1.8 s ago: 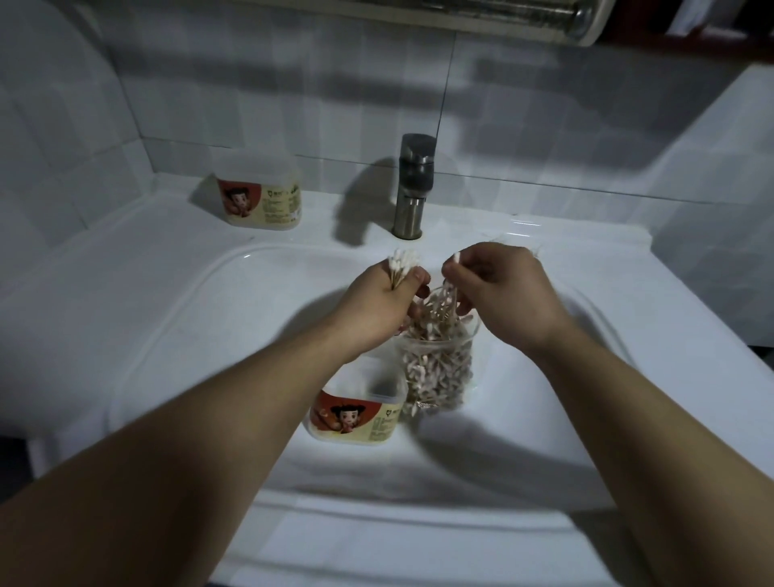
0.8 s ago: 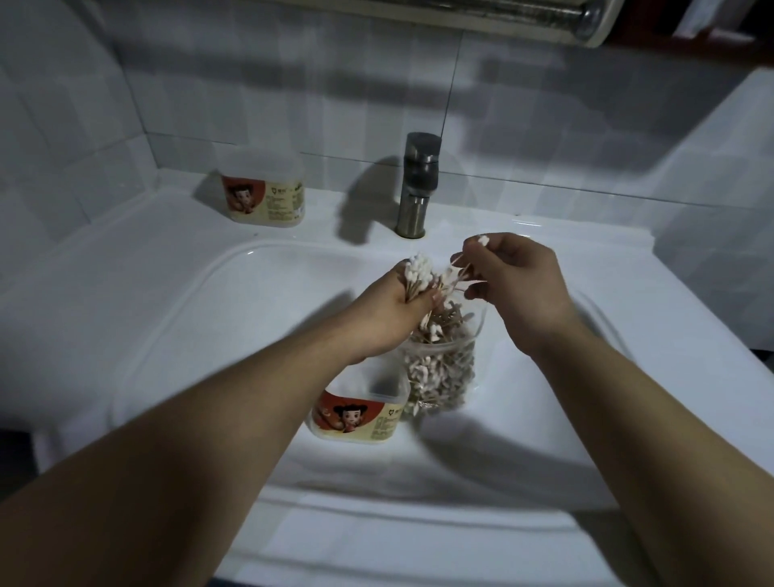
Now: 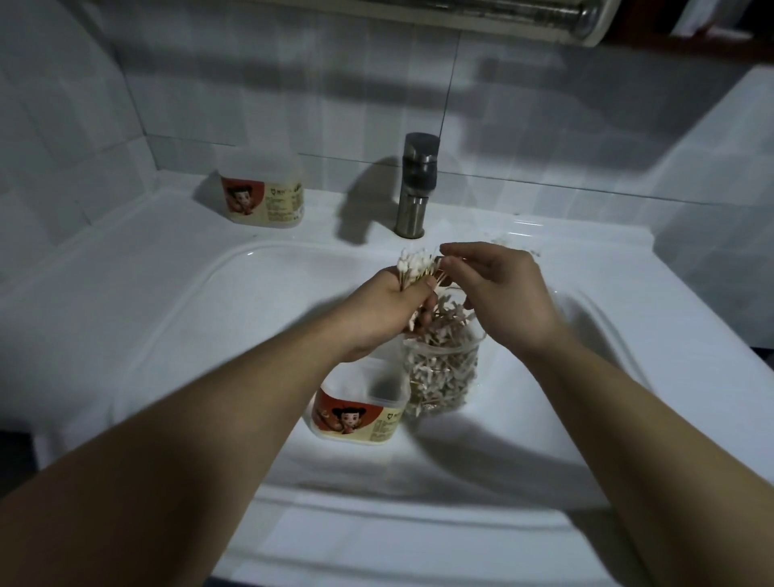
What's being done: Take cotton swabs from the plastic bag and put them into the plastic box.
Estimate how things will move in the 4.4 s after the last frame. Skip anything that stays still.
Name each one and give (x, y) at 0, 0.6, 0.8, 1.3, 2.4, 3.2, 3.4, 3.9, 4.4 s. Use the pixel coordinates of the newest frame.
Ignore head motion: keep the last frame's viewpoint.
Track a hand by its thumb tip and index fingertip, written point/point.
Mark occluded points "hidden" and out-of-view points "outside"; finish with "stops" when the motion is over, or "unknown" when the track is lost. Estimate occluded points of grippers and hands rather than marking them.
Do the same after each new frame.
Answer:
bunch of cotton swabs: (415, 272) (401, 274) (393, 270) (400, 270) (400, 284) (404, 311) (405, 309) (406, 289) (403, 287)
plastic box with red and yellow cartoon label: (358, 399) (358, 399) (358, 399) (358, 399) (358, 399) (366, 372) (366, 367) (366, 375) (366, 375)
left hand: (432, 277)/(441, 295) (420, 274)/(423, 294) (412, 273)/(422, 283) (418, 271)/(428, 283) (420, 263)/(429, 283) (414, 318)/(408, 342) (417, 311)/(407, 339) (430, 298)/(422, 310) (416, 304)/(414, 312)
right hand: (448, 257)/(441, 245) (465, 304)/(425, 287) (430, 340)/(412, 316) (433, 313)/(433, 319) (450, 310)/(432, 303) (457, 330)/(449, 327) (456, 333)/(446, 330) (442, 320)/(445, 328) (448, 275)/(445, 273)

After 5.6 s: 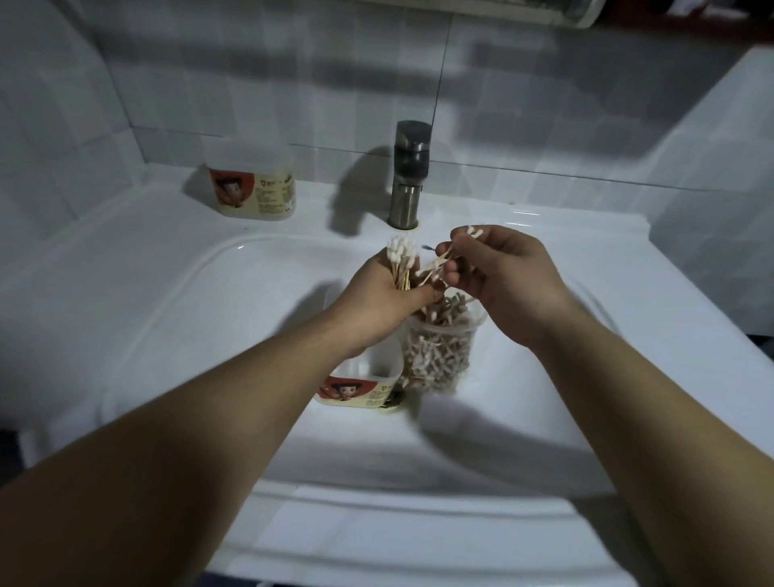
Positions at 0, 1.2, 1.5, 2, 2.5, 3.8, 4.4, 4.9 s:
bunch of cotton swabs: (402, 265) (406, 259) (405, 258) (417, 263) (411, 264) (414, 288) (411, 289) (384, 277)
left hand: (440, 290)/(443, 269) (432, 279)/(438, 274) (414, 273)/(425, 274) (430, 275)/(437, 264) (433, 272)/(439, 290) (440, 308)/(457, 309) (441, 313)/(457, 310) (416, 257)/(415, 270)
right hand: (458, 239)/(451, 244) (442, 257)/(443, 253) (478, 260)/(459, 249) (476, 272)/(451, 233) (457, 251)/(440, 235) (399, 342)/(402, 233) (397, 334)/(395, 254) (452, 265)/(433, 251)

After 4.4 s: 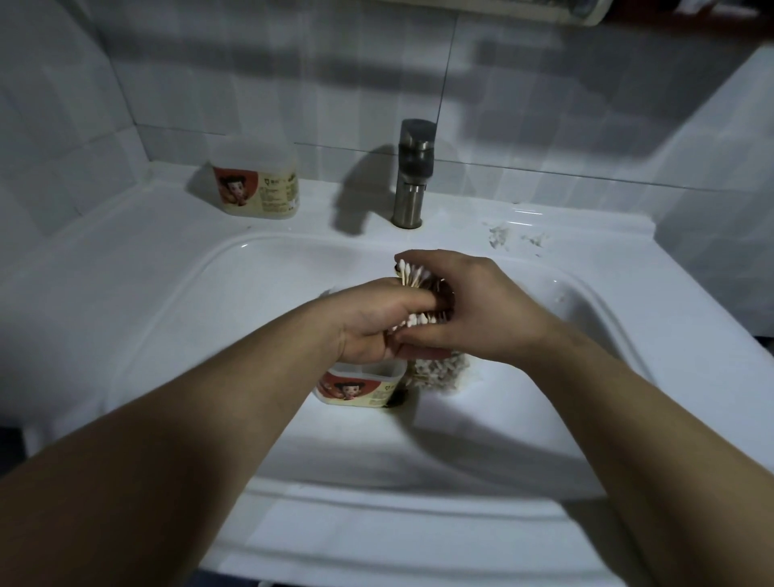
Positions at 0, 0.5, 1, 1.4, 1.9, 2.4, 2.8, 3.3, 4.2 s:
bunch of cotton swabs: (415, 288) (388, 276) (398, 276) (402, 277) (404, 283) (404, 283) (405, 286) (408, 287) (400, 277)
clear plastic bag of cotton swabs: (438, 367) (438, 367) (440, 353) (440, 352) (444, 355) (445, 349) (446, 351) (449, 352) (450, 345)
left hand: (445, 312)/(461, 310) (420, 256)/(419, 269) (429, 265)/(425, 283) (431, 272)/(432, 291) (433, 278)/(436, 296) (432, 278)/(435, 293) (432, 282)/(431, 298) (432, 284)/(431, 300) (427, 270)/(429, 288)
right hand: (401, 333)/(400, 252) (456, 264)/(437, 249) (447, 320)/(422, 315) (449, 300)/(431, 299) (455, 311)/(434, 309) (462, 284)/(445, 283) (455, 305)/(440, 291) (457, 303)/(441, 300) (485, 257)/(482, 248)

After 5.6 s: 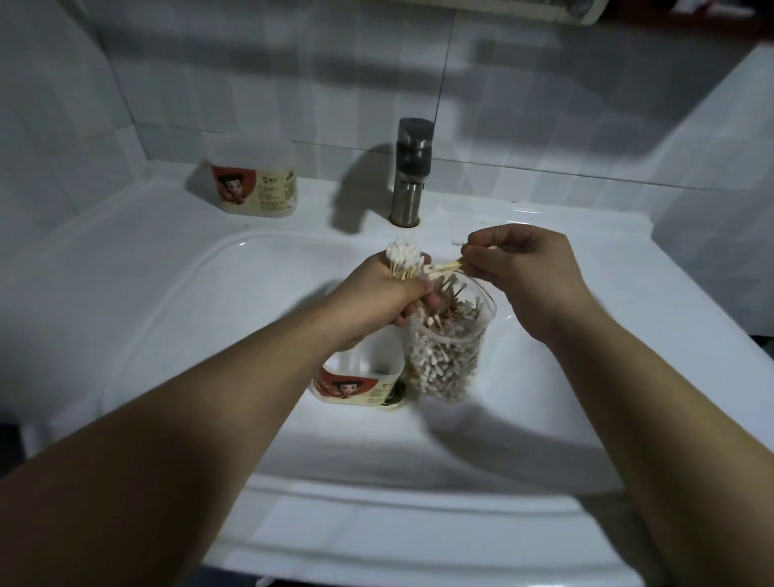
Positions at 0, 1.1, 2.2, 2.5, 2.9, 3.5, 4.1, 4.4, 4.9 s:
bunch of cotton swabs: (405, 264) (400, 263) (392, 258) (376, 251) (397, 262) (403, 269) (407, 276) stops
left hand: (426, 285)/(436, 280) (425, 269)/(426, 282) (432, 258)/(426, 263) (398, 258)/(408, 263) (419, 270)/(422, 276) (416, 278)/(427, 281) (420, 283)/(427, 283) stops
right hand: (466, 253)/(473, 243) (461, 257)/(457, 246) (439, 267)/(439, 220) (457, 272)/(432, 254) (437, 322)/(425, 324) (447, 294)/(428, 293) (447, 300)/(429, 291) (427, 319)/(429, 314) (459, 275)/(447, 267)

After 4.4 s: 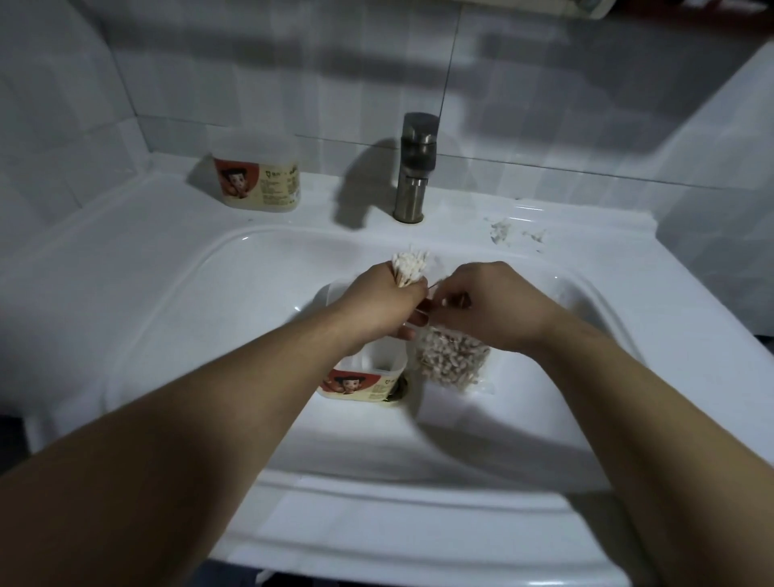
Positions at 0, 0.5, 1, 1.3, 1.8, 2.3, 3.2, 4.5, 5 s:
bunch of cotton swabs: (409, 270) (412, 273) (409, 256) (427, 268) (426, 267) (412, 256) (414, 266) (395, 250) (401, 253)
left hand: (423, 280)/(429, 283) (429, 282)/(432, 283) (436, 255)/(434, 269) (441, 294)/(444, 278) (440, 282)/(448, 263) (433, 273)/(435, 256) (429, 286)/(442, 278) (425, 283)/(427, 258) (436, 275)/(436, 254)
right hand: (431, 315)/(432, 310) (463, 271)/(451, 263) (475, 254)/(468, 246) (454, 268)/(447, 260) (470, 257)/(463, 250) (479, 259)/(468, 250) (466, 283)/(449, 277) (464, 282)/(439, 267) (452, 282)/(431, 274)

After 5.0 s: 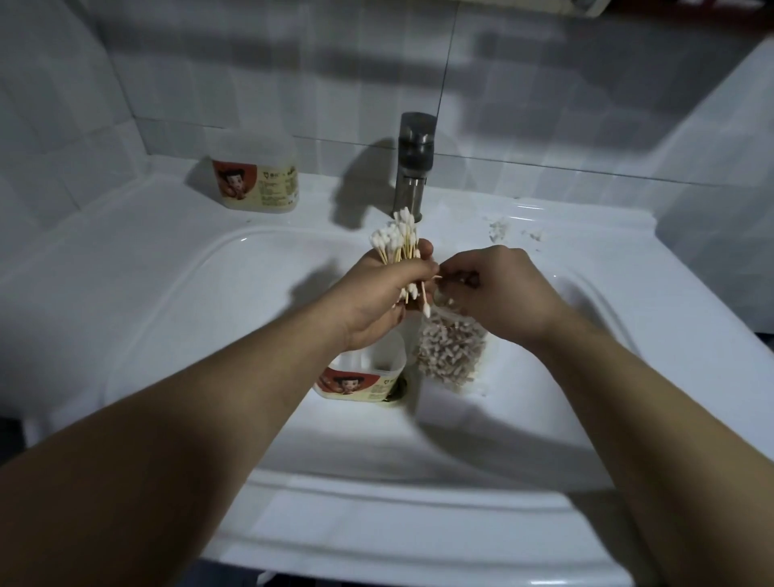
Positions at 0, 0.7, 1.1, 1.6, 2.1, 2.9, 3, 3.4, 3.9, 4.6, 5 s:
bunch of cotton swabs: (399, 253) (403, 267) (406, 269) (401, 251) (417, 273) (409, 270) (414, 275) (405, 274) (413, 279) (397, 264) (406, 273)
left hand: (434, 275)/(434, 253) (437, 280)/(435, 283) (423, 275)/(433, 276) (428, 247)/(441, 256) (442, 286)/(453, 285) (439, 281)/(447, 281) (440, 289)/(449, 287) (437, 274)/(447, 278) (442, 299)/(460, 291) (424, 271)/(421, 278) (426, 292)/(424, 289)
right hand: (451, 281)/(429, 274) (453, 277)/(431, 278) (463, 252)/(456, 226) (449, 254)/(448, 236) (446, 260)/(443, 244) (473, 262)/(438, 222) (471, 265)/(432, 221) (406, 334)/(399, 243) (402, 325)/(412, 230) (458, 321)/(428, 309) (447, 314)/(434, 316)

